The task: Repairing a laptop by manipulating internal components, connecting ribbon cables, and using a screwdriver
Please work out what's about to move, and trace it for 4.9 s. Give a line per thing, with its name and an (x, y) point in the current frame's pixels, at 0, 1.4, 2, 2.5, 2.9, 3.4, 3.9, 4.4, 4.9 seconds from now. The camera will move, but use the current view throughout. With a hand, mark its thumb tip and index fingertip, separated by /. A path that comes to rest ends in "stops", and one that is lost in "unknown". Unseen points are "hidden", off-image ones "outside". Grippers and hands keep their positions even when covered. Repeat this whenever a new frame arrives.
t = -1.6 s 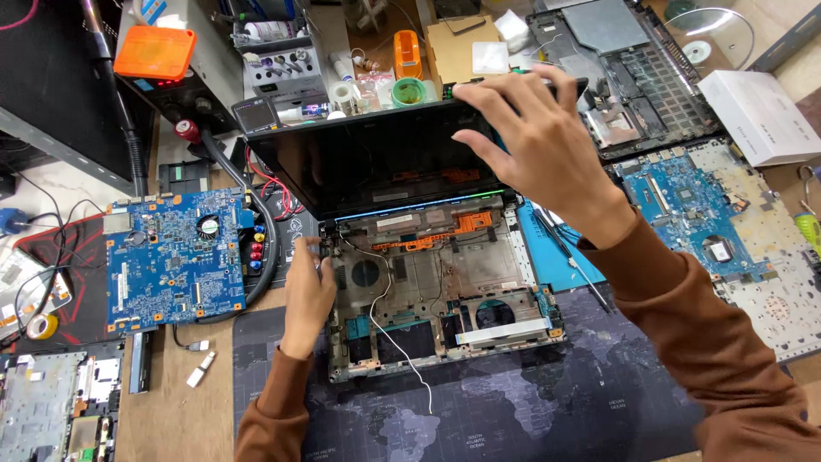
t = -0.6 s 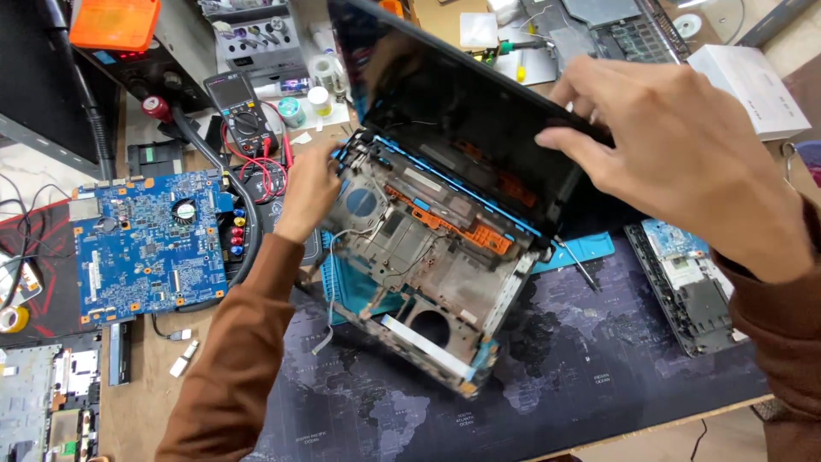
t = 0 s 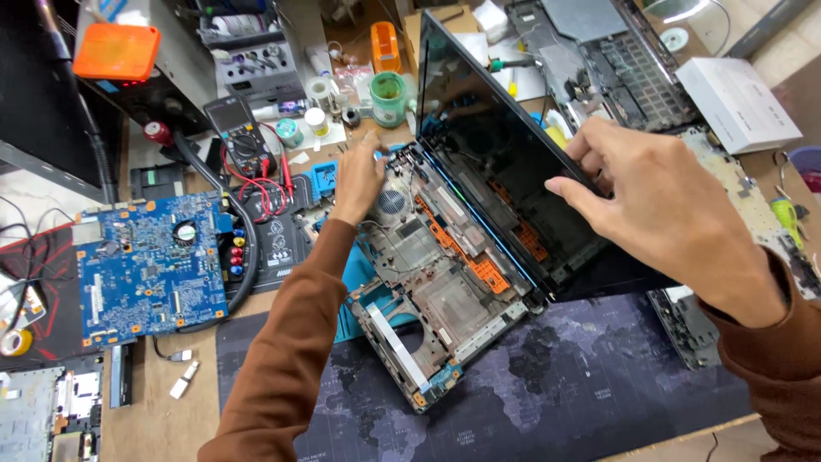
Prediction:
left hand: (386, 158)/(388, 155) (423, 276)/(418, 258) (413, 272)/(414, 259) (411, 275)/(410, 269) (408, 276)/(408, 273) (413, 276)/(410, 276) (418, 277)/(413, 278) (413, 273)/(410, 277) (406, 279)/(407, 283)
right hand: (555, 194)/(578, 171) (436, 292)/(422, 275) (439, 274)/(428, 266) (440, 275)/(432, 270) (441, 276)/(432, 271) (442, 276)/(432, 272) (442, 277)/(431, 270) (444, 279)/(427, 278) (443, 280)/(425, 277)

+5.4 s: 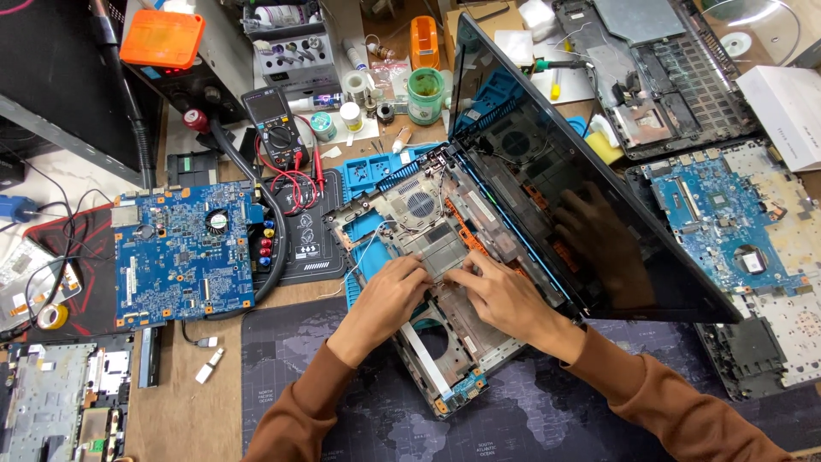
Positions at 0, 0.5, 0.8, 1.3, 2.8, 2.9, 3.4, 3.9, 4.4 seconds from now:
left hand: (425, 285)/(425, 285) (430, 285)/(429, 288) (427, 283)/(427, 283) (430, 283)/(427, 285) (405, 289)/(404, 288) (395, 286)/(398, 283) (371, 295)/(350, 260) (370, 293)/(333, 257) (372, 294)/(334, 259)
right hand: (471, 285)/(448, 278) (471, 284)/(446, 280) (468, 283)/(446, 278) (468, 282)/(446, 278) (469, 282)/(450, 283) (469, 284)/(449, 284) (448, 285)/(446, 285) (440, 279)/(448, 283) (442, 276)/(447, 279)

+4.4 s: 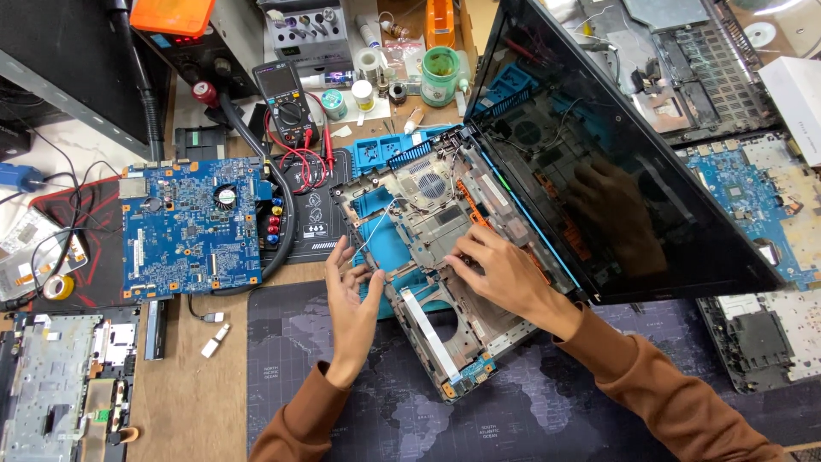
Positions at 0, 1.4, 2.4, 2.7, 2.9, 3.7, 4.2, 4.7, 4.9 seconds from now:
left hand: (380, 273)/(344, 238) (380, 273)/(368, 270) (375, 273)/(367, 274) (378, 273)/(364, 284) (377, 273)/(364, 280) (375, 272)/(365, 276) (375, 271)/(366, 259) (361, 270)/(371, 266) (375, 272)/(386, 277)
right hand: (452, 259)/(456, 262) (424, 274)/(434, 273) (445, 269)/(444, 275) (447, 273)/(441, 276) (444, 274)/(426, 270) (450, 272)/(435, 270) (454, 270)/(441, 264) (442, 275)/(432, 270) (436, 274)/(432, 269)

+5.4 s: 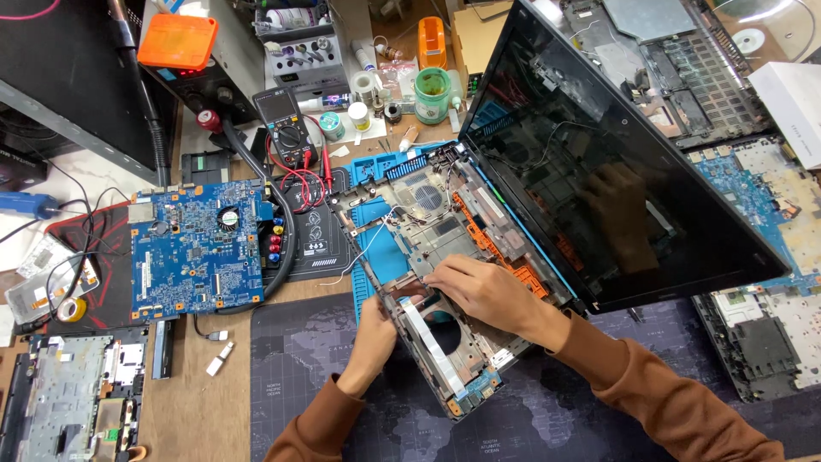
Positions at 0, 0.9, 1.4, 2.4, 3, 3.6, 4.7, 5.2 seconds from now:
open disassembled Acer laptop: (512, 237) (511, 237) (511, 237) (510, 238) (509, 239) (504, 240) (496, 245) (481, 230)
left hand: (431, 299)/(430, 284) (424, 298)/(425, 293) (427, 293)/(428, 285) (397, 310)/(400, 307) (366, 287)/(366, 300) (365, 206)/(356, 195) (376, 211)/(362, 190) (354, 266)/(354, 282)
right hand: (434, 283)/(437, 288) (441, 283)/(433, 286) (439, 283)/(429, 286) (446, 286)/(437, 291) (442, 288)/(428, 286) (446, 296)/(435, 296) (585, 184)/(605, 138) (563, 127)/(551, 100)

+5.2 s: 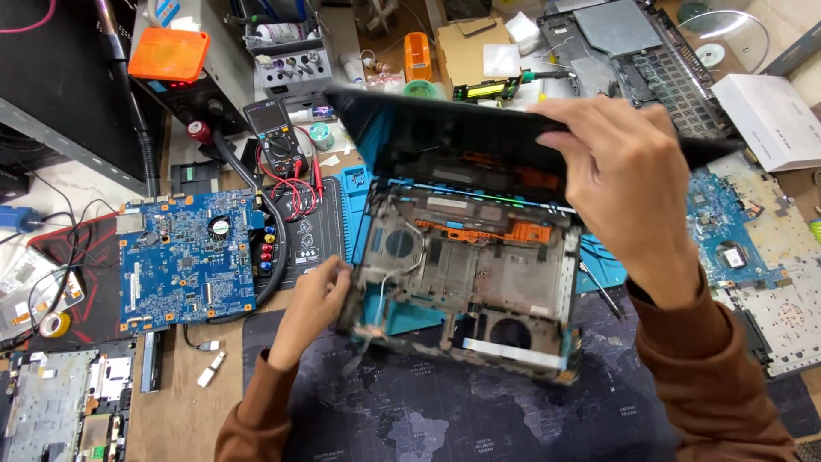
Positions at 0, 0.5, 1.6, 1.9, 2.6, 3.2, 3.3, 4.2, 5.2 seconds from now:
open disassembled Acer laptop: (472, 234) (444, 239) (424, 250) (428, 256) (428, 250) (428, 250) (428, 249) (428, 249) (449, 274)
black screwdriver with blue cap: (598, 286) (598, 286) (598, 286) (598, 286) (598, 286) (598, 286) (598, 286) (613, 165) (653, 162)
left hand: (349, 272)/(349, 288) (324, 305)/(338, 322) (323, 300)/(321, 289) (332, 281)/(318, 265) (458, 275)/(452, 267) (517, 247)/(516, 243) (521, 243)/(523, 239) (378, 235)/(384, 248) (315, 237)/(321, 246)
right hand: (547, 135)/(535, 110) (465, 123)/(441, 106) (435, 146)/(418, 122) (453, 162)/(425, 142) (525, 128)/(526, 125) (581, 176)/(580, 173) (580, 208)/(577, 209) (570, 183)/(567, 172) (592, 172)/(609, 188)

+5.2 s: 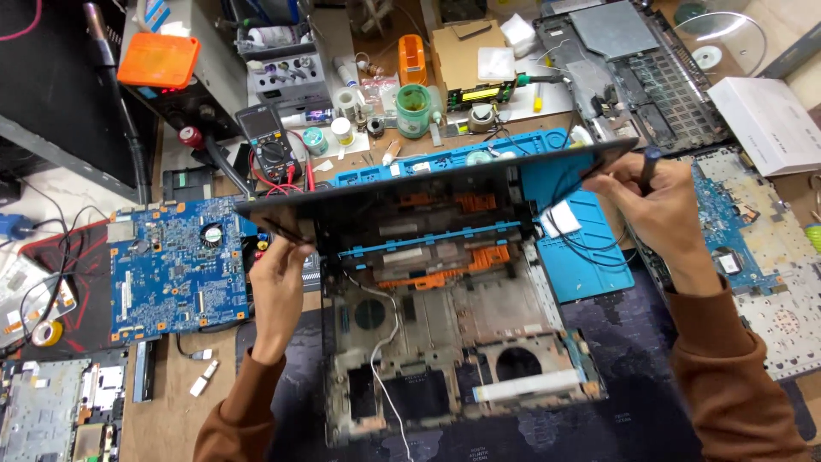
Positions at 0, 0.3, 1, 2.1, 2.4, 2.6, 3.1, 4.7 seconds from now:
open disassembled Acer laptop: (443, 282) (456, 307) (459, 315) stops
black screwdriver with blue cap: (647, 175) (670, 205) (580, 150) (515, 122) (509, 123) (511, 124) (518, 122) (531, 337)
left hand: (307, 245)/(313, 254) (324, 272)/(332, 263) (306, 258)/(336, 267) (433, 168)/(437, 166) (440, 162)/(445, 156) (444, 166)/(448, 163) (445, 172)/(447, 167) (366, 342)/(374, 345)
right hand: (587, 180)/(604, 196) (607, 231)/(608, 223) (596, 159)/(571, 168) (522, 128)/(523, 113) (518, 127)/(520, 113) (521, 127)/(523, 113) (527, 126)/(528, 114) (565, 355)/(580, 335)

